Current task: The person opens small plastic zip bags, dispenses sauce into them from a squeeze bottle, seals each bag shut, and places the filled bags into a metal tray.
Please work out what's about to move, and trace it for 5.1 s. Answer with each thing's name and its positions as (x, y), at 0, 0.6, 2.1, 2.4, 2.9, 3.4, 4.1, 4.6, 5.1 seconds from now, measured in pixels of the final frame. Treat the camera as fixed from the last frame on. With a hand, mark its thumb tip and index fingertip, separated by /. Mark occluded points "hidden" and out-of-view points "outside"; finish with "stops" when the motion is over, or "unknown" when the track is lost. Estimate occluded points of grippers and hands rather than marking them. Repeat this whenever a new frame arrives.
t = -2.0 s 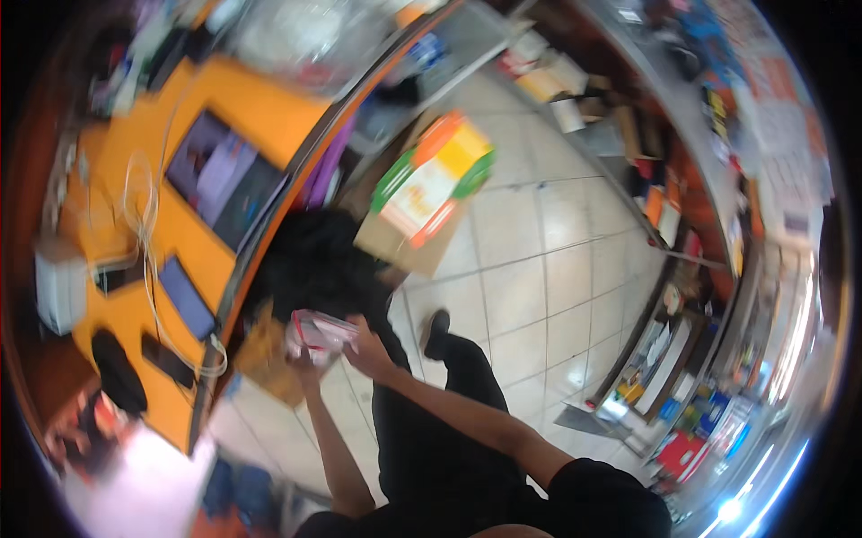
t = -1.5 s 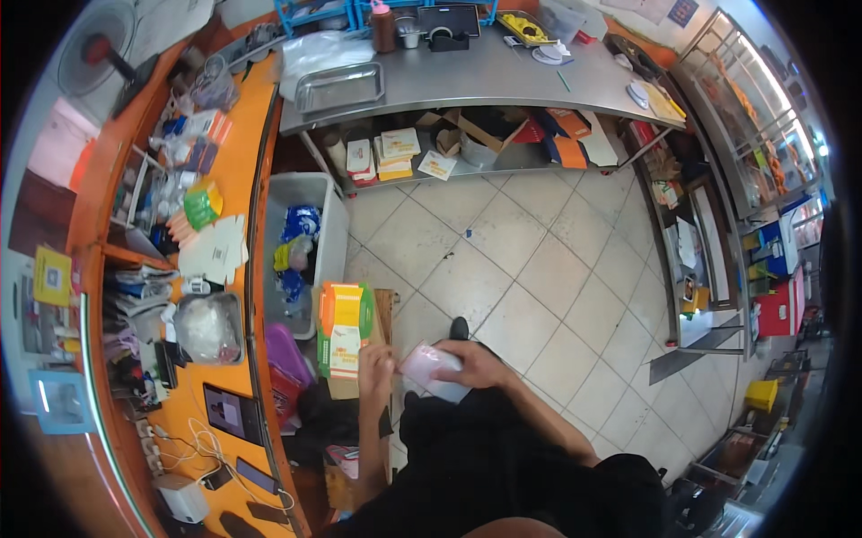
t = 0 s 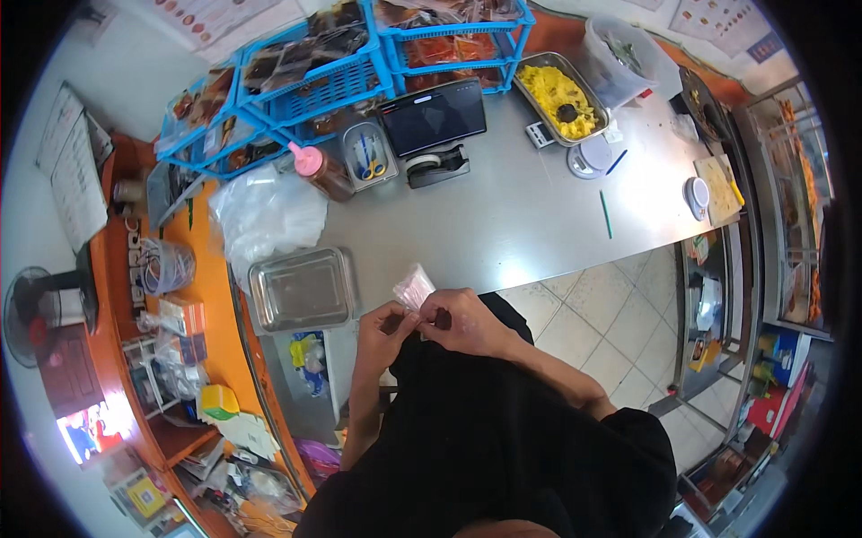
pack of small zip bags: (416, 293) (392, 290) (329, 284) (319, 283) (303, 290) (345, 271) (371, 268) stops
sauce squeeze bottle with pink cap: (323, 172) (323, 172) (340, 169) (347, 203) (355, 225) (404, 236) (398, 231) stops
left hand: (414, 317)/(413, 318) (392, 289)/(391, 298) (359, 297)/(328, 266) (344, 292)/(307, 268) (335, 293)/(291, 268) (370, 277)/(334, 250) (392, 281)/(364, 245) stops
right hand: (422, 329)/(428, 319) (393, 298)/(399, 301) (327, 181)/(328, 150) (338, 209)/(346, 169) (353, 236)/(361, 178) (403, 249)/(418, 209) (411, 208)/(405, 220) (416, 208)/(413, 223) (409, 212)/(414, 222)

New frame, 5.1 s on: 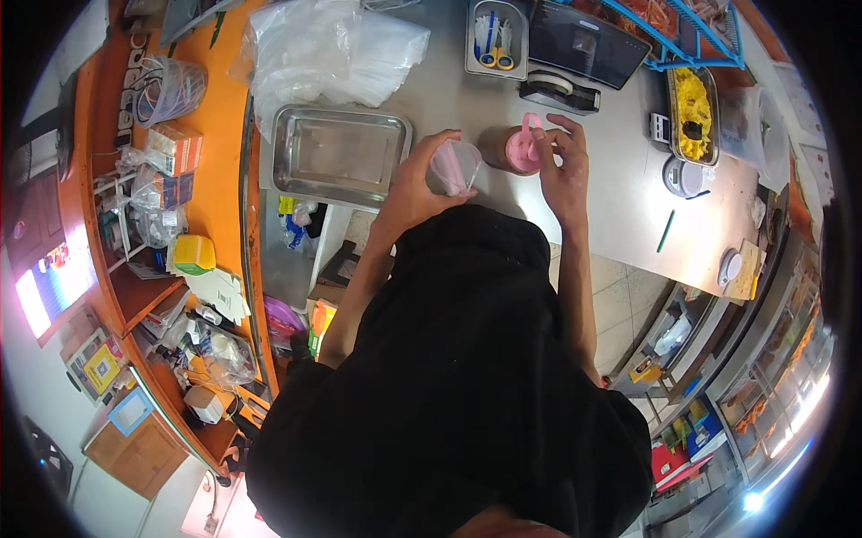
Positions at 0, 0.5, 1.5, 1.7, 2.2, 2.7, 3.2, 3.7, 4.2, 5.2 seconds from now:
pack of small zip bags: (454, 167) (466, 172) (461, 186) (473, 190) (469, 186) (466, 188) (452, 167) stops
small clear zip bag: hidden hidden hidden hidden hidden hidden (500, 182) (461, 225) (499, 180) (469, 204)
left hand: (473, 195)/(459, 135) (482, 200)/(475, 139) (468, 206)/(455, 134) (468, 210)/(459, 141) (473, 219)/(453, 140) (476, 219)/(475, 161) (457, 190)/(453, 146) (471, 196)/(467, 193) (483, 204)/(473, 199) (456, 204)/(440, 210)
right hand: (538, 133)/(532, 145) (546, 127)/(534, 140) (468, 202)/(468, 188) (462, 200)/(460, 185) (472, 190)/(497, 192) (482, 178)/(478, 169) (515, 176)/(526, 172) (485, 222)/(479, 219) (486, 212)/(490, 209) (482, 221)/(492, 236)

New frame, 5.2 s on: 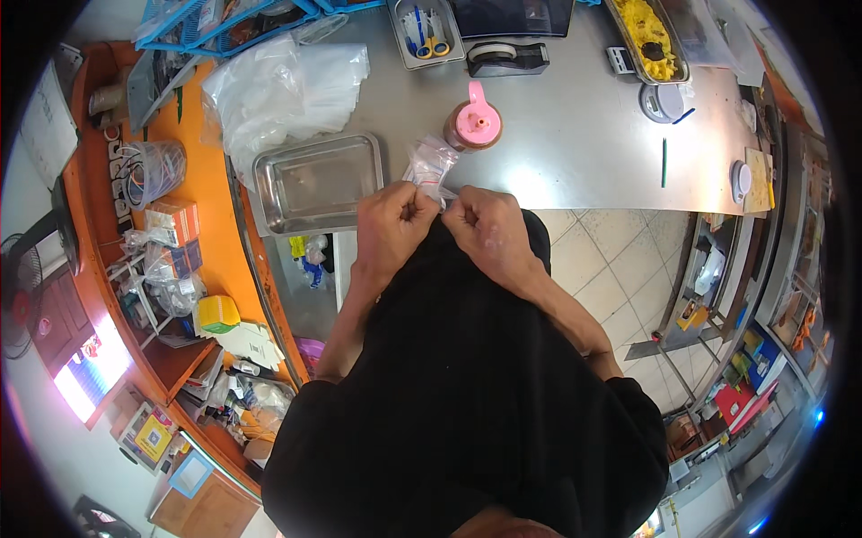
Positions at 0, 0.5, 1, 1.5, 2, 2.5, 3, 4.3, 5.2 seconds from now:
small clear zip bag: (439, 192) (450, 195) (432, 206) (377, 115) (318, 173) (259, 278) (181, 313) hidden hidden
left hand: (426, 196)/(412, 207) (436, 215)/(416, 222) (417, 200)/(416, 197) (360, 140)/(369, 143) (313, 185)/(325, 189) (271, 296)/(276, 288) (183, 318)/(186, 314) (418, 173)/(407, 157) (444, 181)/(445, 166)
right hand: (457, 205)/(472, 217) (466, 208)/(464, 176) (453, 219)/(461, 213) (528, 140)/(535, 158) (517, 166)/(529, 175) (495, 164)/(505, 164) (520, 156)/(539, 160) (446, 166)/(459, 169) (498, 188)/(500, 183)

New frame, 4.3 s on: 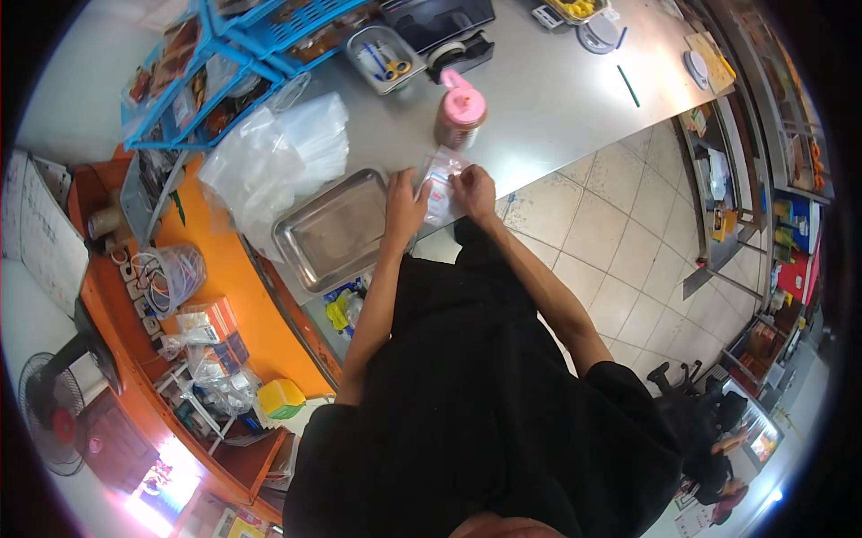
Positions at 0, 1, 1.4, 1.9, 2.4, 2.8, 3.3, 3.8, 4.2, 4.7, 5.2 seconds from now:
pack of small zip bags: (440, 186) (441, 169) (432, 172) (421, 176) stops
small clear zip bag: hidden (494, 161) (508, 180) (515, 198) (516, 186) (553, 196) (688, 184) (740, 184) (765, 166) (779, 144) (786, 128)
left hand: (430, 185)/(415, 175) (457, 181)/(452, 167) (506, 199)/(491, 194) (509, 206)/(505, 205) (505, 202)/(501, 205) (554, 199)/(543, 206) (685, 189)/(674, 187) (734, 183)/(727, 183) (759, 164)/(760, 157) (774, 140)/(775, 136) (785, 125)/(787, 123)
right hand: (451, 174)/(464, 173) (506, 168)/(506, 164) (513, 206)/(517, 205) (519, 220)/(526, 219) (519, 220)/(518, 213) (551, 212)/(545, 218) (693, 197)/(682, 206) (745, 194)/(748, 195) (768, 172)/(772, 171) (782, 150)/(785, 148) unknown

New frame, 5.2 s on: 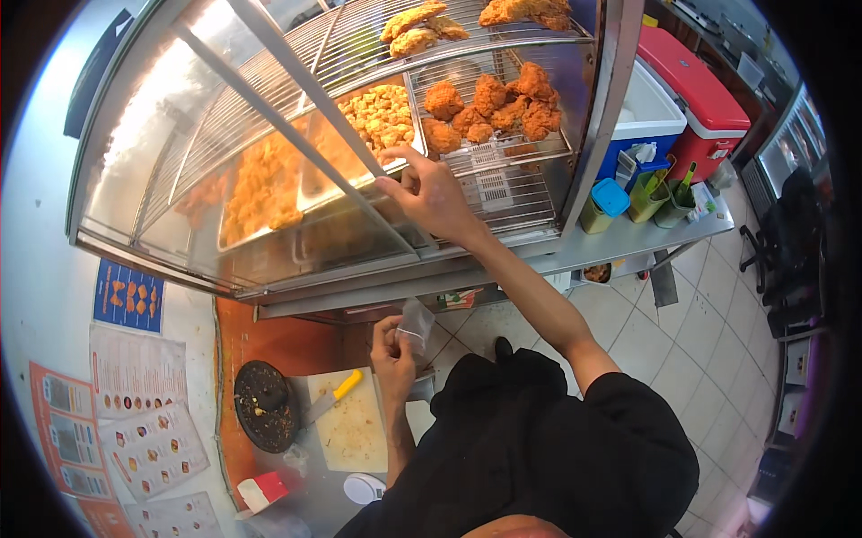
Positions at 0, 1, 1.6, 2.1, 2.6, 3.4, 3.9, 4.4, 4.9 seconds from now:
small clear zip bag: (416, 324) (467, 286) (457, 284) (466, 332) (474, 381) outside outside outside outside
sliding glass door of food warmer: (263, 168) (303, 123) (413, 85) (402, 106) (422, 150) hidden hidden hidden hidden
left hand: (409, 332)/(403, 316) (455, 284)/(465, 270) (447, 281)/(453, 270) (430, 289)/(432, 275) (461, 379)/(464, 365) outside outside outside outside
right hand: (393, 182)/(394, 168) (453, 160)/(463, 148) (399, 153)/(432, 110) (454, 194)/(469, 164) (498, 274)/(502, 244) outside outside outside outside

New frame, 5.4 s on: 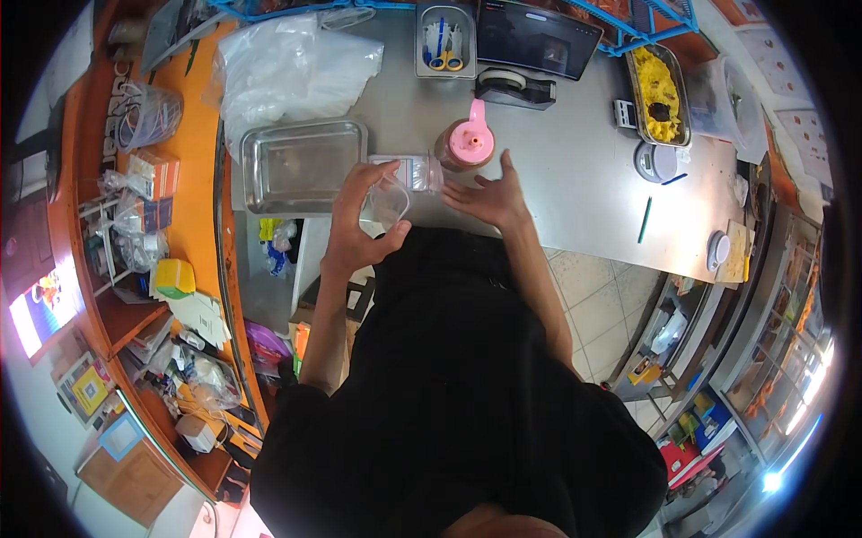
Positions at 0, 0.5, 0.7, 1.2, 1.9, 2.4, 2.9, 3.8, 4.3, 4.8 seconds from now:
sauce squeeze bottle with pink cap: (465, 145) (484, 134) (508, 112) (539, 106) (550, 111) (549, 114) (524, 120) (514, 136) stops
small clear zip bag: (387, 202) (406, 200) (429, 203) (445, 211) (442, 213) (443, 213) (420, 186) (397, 142) (451, 165) (458, 179)
left hand: (408, 224)/(402, 165) (418, 221)/(415, 166) (436, 227)/(439, 172) (450, 230)/(460, 191) (454, 230)/(460, 188) (452, 231)/(455, 199) (393, 182)/(444, 166) (401, 130)/(407, 103) (427, 168)/(429, 158) (441, 174)/(444, 180)
right hand: (500, 150)/(468, 163) (514, 116)/(481, 109) (553, 98)/(510, 84) (579, 109)/(558, 82) (589, 118)/(567, 83) (585, 119)/(564, 86) (561, 105)/(544, 95) (517, 157)/(485, 156) (478, 177)/(476, 177) (478, 186)/(479, 185)

